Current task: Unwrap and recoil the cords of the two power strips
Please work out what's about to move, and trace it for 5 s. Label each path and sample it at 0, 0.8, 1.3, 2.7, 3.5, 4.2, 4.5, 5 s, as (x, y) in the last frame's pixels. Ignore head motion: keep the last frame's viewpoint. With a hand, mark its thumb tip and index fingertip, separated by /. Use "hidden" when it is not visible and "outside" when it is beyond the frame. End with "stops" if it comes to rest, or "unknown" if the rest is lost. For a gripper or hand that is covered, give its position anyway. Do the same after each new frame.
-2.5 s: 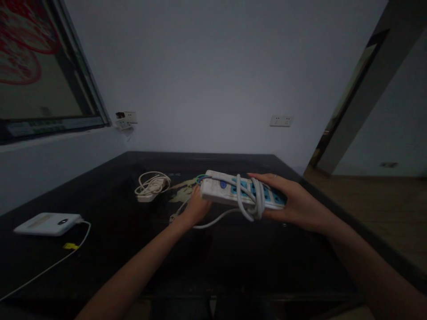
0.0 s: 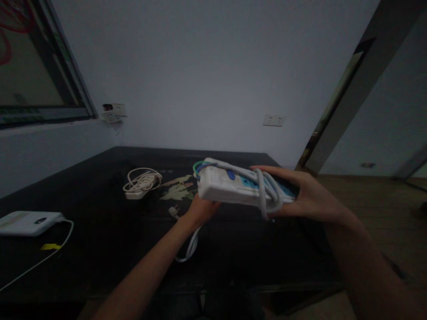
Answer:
white power strip with blue sockets and cord: (244, 186) (245, 178) (247, 155) (240, 166) (193, 222) (136, 245) (155, 238) (199, 192)
left hand: (224, 197)/(227, 189) (209, 193)/(213, 187) (245, 240)/(238, 253) (197, 191)/(191, 181) (194, 231)/(193, 219) (133, 249)/(143, 236) (155, 238)/(159, 230) (196, 191)/(202, 189)
right hand: (264, 211)/(251, 169) (266, 205)/(252, 161) (252, 168)/(259, 149) (246, 182)/(249, 161) (195, 266)/(200, 224) (208, 237)/(202, 230) (238, 231)/(232, 228) (223, 195)/(222, 197)

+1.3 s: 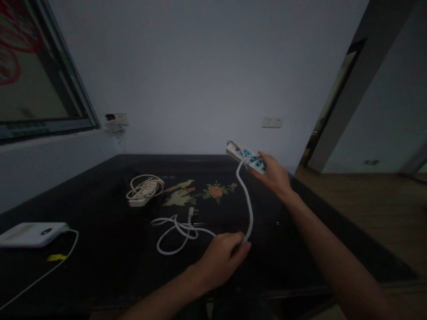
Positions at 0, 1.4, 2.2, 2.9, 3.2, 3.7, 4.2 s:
white power strip with blue sockets and cord: (247, 158) (240, 170) (196, 228) (140, 254) (159, 246) (201, 197) (206, 205)
left hand: (249, 245)/(242, 258) (199, 196)/(193, 186) (198, 237)/(196, 225) (137, 258)/(147, 244) (159, 246)/(163, 237) (199, 197)/(204, 194) (203, 205)/(208, 203)
right hand: (253, 171)/(258, 152) (247, 185)/(249, 165) (200, 273)/(204, 230) (212, 243)/(205, 236) (242, 235)/(236, 232) (225, 199)/(224, 201) (221, 209)/(221, 210)

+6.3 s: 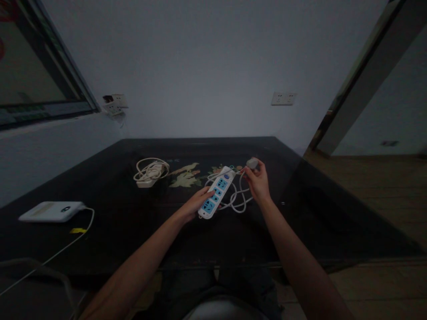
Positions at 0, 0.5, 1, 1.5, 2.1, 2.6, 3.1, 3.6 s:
white power strip with blue sockets and cord: (218, 192) (217, 196) (221, 197) (214, 191) (195, 176) (212, 184) (206, 180) (210, 185)
left hand: (216, 192)/(218, 191) (217, 196)/(218, 194) (220, 198)/(222, 195) (213, 192)/(212, 190) (194, 177)/(196, 175) (209, 185)/(209, 182) (205, 182)/(204, 180) (209, 185)/(208, 184)
right hand: (245, 167)/(253, 161) (240, 171)/(245, 163) (262, 161)/(272, 154) (293, 160)/(296, 160) (246, 201)/(235, 192) (224, 191)/(221, 177) (222, 184)/(233, 170) (227, 186)/(238, 162)

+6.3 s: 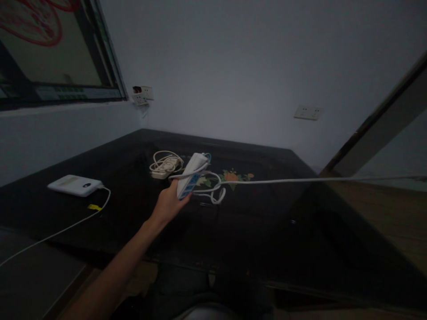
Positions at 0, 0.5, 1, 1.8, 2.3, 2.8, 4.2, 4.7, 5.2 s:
white power strip with blue sockets and cord: (191, 175) (203, 181) (211, 190) (210, 175) (224, 189) (259, 231) (236, 212) (243, 226) (239, 215)
left hand: (192, 194)/(187, 180) (202, 198)/(200, 183) (205, 205)/(208, 192) (205, 195)/(199, 180) (213, 209)/(214, 192) (234, 248)/(245, 227) (219, 237)/(231, 211) (219, 244)/(232, 213) (220, 235)/(231, 202)

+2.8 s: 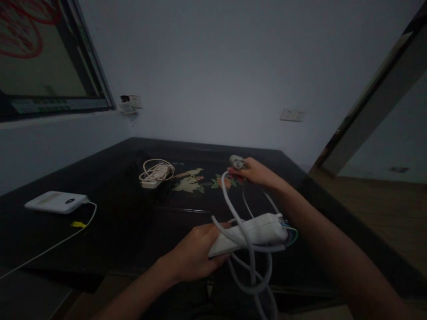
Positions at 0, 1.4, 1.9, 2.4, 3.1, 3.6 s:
white power strip with blue sockets and cord: (248, 235) (226, 217) (233, 231) (229, 220) (233, 238) (227, 254)
left hand: (225, 255)/(235, 232) (209, 244)/(221, 217) (209, 252)/(222, 219) (211, 242)/(220, 207) (208, 247)/(215, 228) (200, 261)/(208, 241)
right hand: (228, 170)/(236, 179) (228, 181)/(225, 183) (222, 205)/(225, 213) (216, 201)/(219, 209) (216, 204)/(213, 211) (208, 229)/(189, 223)

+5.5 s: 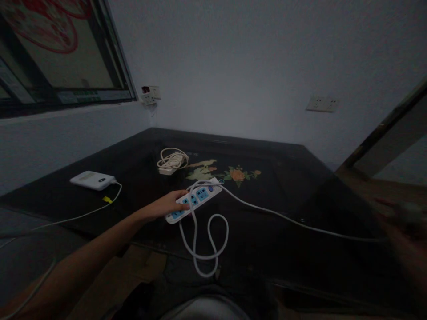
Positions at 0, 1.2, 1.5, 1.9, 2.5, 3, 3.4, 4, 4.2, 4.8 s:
white power strip with blue sockets and cord: (194, 201) (195, 186) (231, 228) (234, 245) (231, 227) (205, 182) (204, 179) (211, 189) (220, 195) (218, 193)
left hand: (192, 208)/(194, 199) (182, 180)/(200, 193) (214, 218)/(217, 230) (219, 244)/(224, 225) (218, 224)/(225, 199) (194, 182)/(193, 170) (190, 180)/(189, 165) (198, 190)/(199, 174) (206, 198)/(208, 178) (208, 195)/(207, 181)
right hand: (377, 213)/(380, 202) (254, 210)/(251, 212) (235, 193)/(234, 192) (231, 202)/(228, 198) (245, 198)/(233, 189) (235, 212)/(227, 209) (244, 201)/(241, 202) (238, 197)/(228, 203) (232, 198)/(228, 198) (245, 208)/(242, 208)

